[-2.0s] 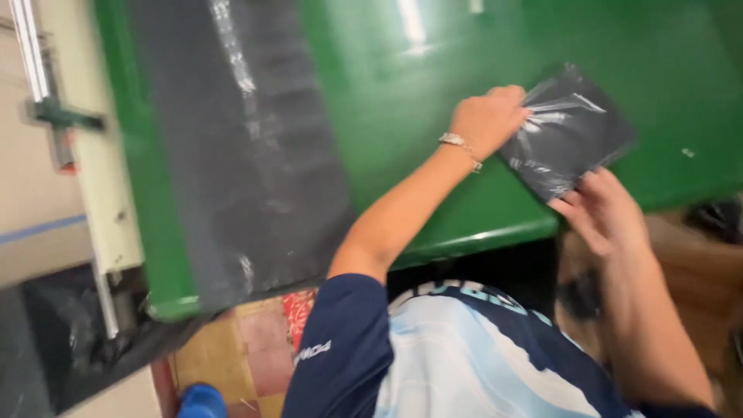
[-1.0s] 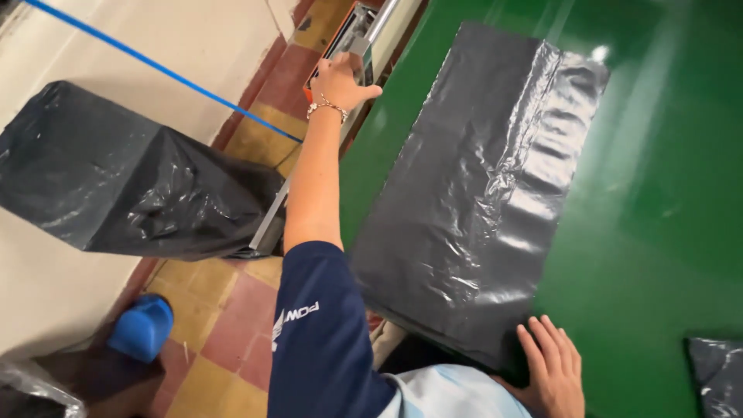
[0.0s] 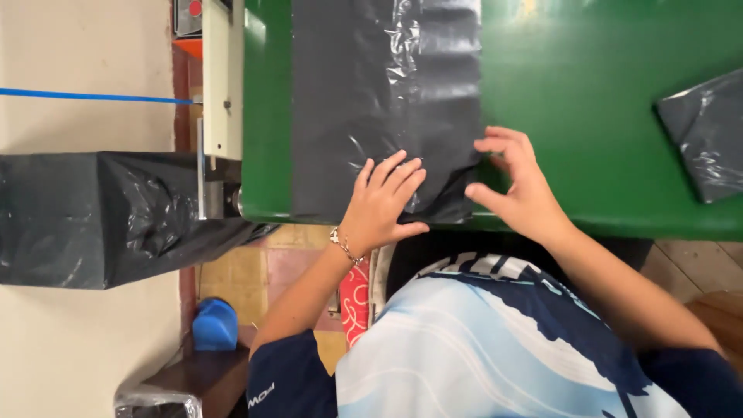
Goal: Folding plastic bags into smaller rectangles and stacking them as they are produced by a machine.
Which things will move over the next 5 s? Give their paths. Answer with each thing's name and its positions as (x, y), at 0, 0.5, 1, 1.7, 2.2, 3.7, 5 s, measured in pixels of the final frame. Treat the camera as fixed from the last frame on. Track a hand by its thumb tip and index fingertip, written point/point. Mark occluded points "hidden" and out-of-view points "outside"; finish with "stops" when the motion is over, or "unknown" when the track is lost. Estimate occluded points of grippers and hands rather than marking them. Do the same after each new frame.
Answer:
black plastic bag: (385, 99) (384, 55) (381, 57) (448, 90) (436, 52) (439, 104) (459, 81)
left hand: (432, 230)/(424, 171) (433, 209)/(425, 168) (402, 201)/(400, 172) (353, 162)/(365, 143) outside (350, 96)/(330, 75) (428, 155)/(420, 124)
right hand: (469, 189)/(475, 146) (479, 145)/(476, 111) (450, 145)/(432, 146) (550, 151)/(559, 146) (505, 7)/outside (525, 73)/(514, 63) (501, 88)/(502, 48)

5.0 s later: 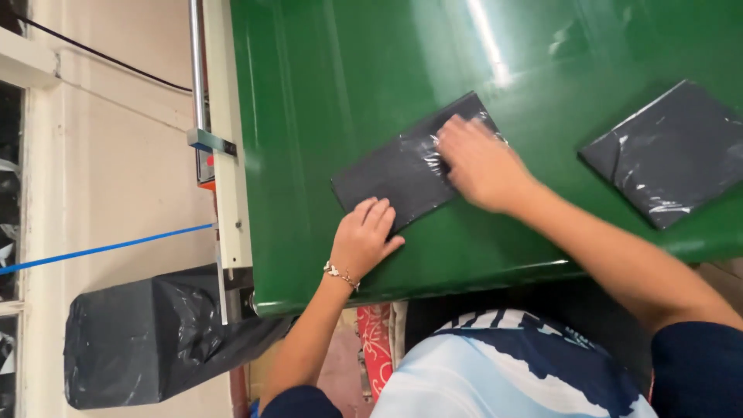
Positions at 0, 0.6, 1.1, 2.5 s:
black plastic bag: (668, 151) (668, 151) (668, 151) outside
black plastic bag: (412, 168) (465, 172) (491, 175) outside
left hand: (402, 232)/(390, 208) (405, 169)/(408, 178) (458, 158)/(448, 157) outside
right hand: (449, 166)/(439, 136) (487, 193)/(479, 186) (527, 210)/(546, 176) outside

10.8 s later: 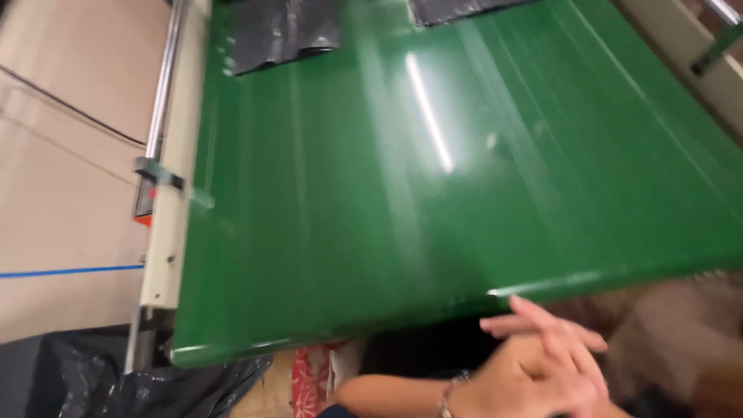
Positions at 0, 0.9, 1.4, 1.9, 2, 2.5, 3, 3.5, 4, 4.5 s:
black plastic bag: (464, 9) (464, 9) (570, 153) (558, 194) (555, 189) (496, 179) (500, 174) (505, 171) (511, 192) (518, 201)
left hand: outside (527, 332)/(551, 292) (568, 290)/(547, 267) (468, 314)/(466, 312) (462, 304)/(463, 297) (425, 127)/(412, 122) (428, 134)/(408, 110) (515, 178)/(516, 177) (397, 156)/(437, 167) (498, 199)/(486, 162)
right hand: (552, 340)/(517, 303) (647, 230)/(706, 226) (679, 203)/(695, 198) (666, 327)/(644, 281) (664, 325)/(637, 282) (550, 136)/(558, 141) (544, 130)/(567, 124) (528, 135)/(532, 119) (572, 197)/(569, 191) (501, 207)/(500, 168)

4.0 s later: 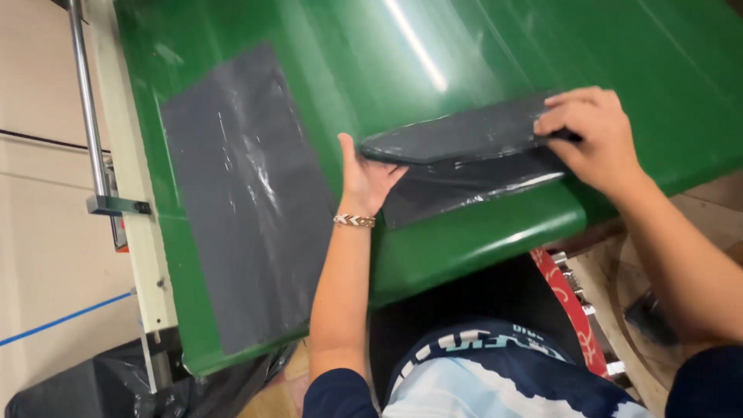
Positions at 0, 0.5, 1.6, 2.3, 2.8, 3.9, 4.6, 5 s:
black plastic bag: (470, 153) (477, 162) (496, 174) (515, 154) (494, 158) stops
black plastic bag: (250, 195) (250, 195) (250, 195) (250, 195) (250, 195) (253, 224) (298, 233) (322, 183)
left hand: (340, 135)/(393, 131) (465, 154)/(442, 117) (473, 181)/(475, 199) (476, 145)/(458, 147) (397, 284)/(361, 239) (316, 291)/(299, 267) (262, 345)/(259, 345) (227, 185)/(216, 181)
right hand: (547, 135)/(541, 132) (463, 172)/(456, 125) (495, 233)/(476, 220) (526, 180)/(527, 173) (452, 200)/(454, 144) (306, 248)/(297, 258) (420, 273)/(411, 255) (327, 141)/(330, 129)

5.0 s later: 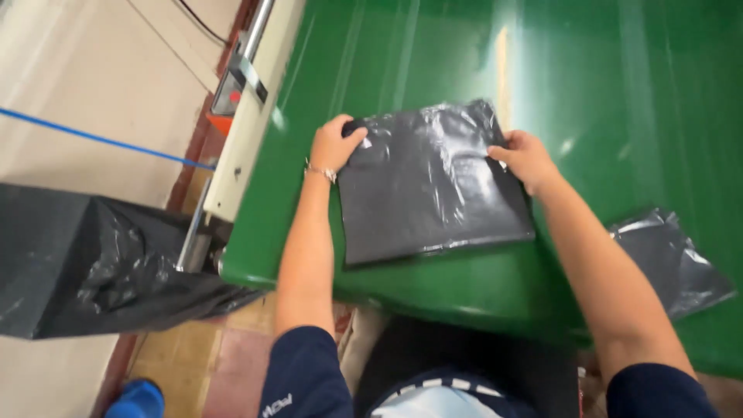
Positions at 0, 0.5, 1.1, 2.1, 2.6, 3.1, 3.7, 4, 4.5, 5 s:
black plastic bag: (671, 265) (671, 265) (671, 265) (671, 265) (671, 265) (671, 265) (671, 265) (702, 261) (684, 273) outside
black plastic bag: (433, 182) (438, 186) (435, 178) (446, 210) (450, 214) (461, 234) (495, 237) (633, 270) (652, 267) outside
left hand: (368, 131)/(355, 121) (360, 128)/(354, 121) (404, 182)/(407, 185) (437, 238)/(433, 196) (387, 272)/(371, 271) (427, 219)/(413, 228) (484, 219)/(480, 216) (604, 229)/(589, 214) (640, 232)/(621, 214) outside
right hand: (487, 153)/(492, 144) (485, 124)/(499, 100) (474, 113)/(476, 100) (407, 228)/(417, 177) (409, 282)/(402, 235) (477, 266)/(469, 252) (539, 291)/(572, 260) (681, 301)/outside (696, 295)/outside outside

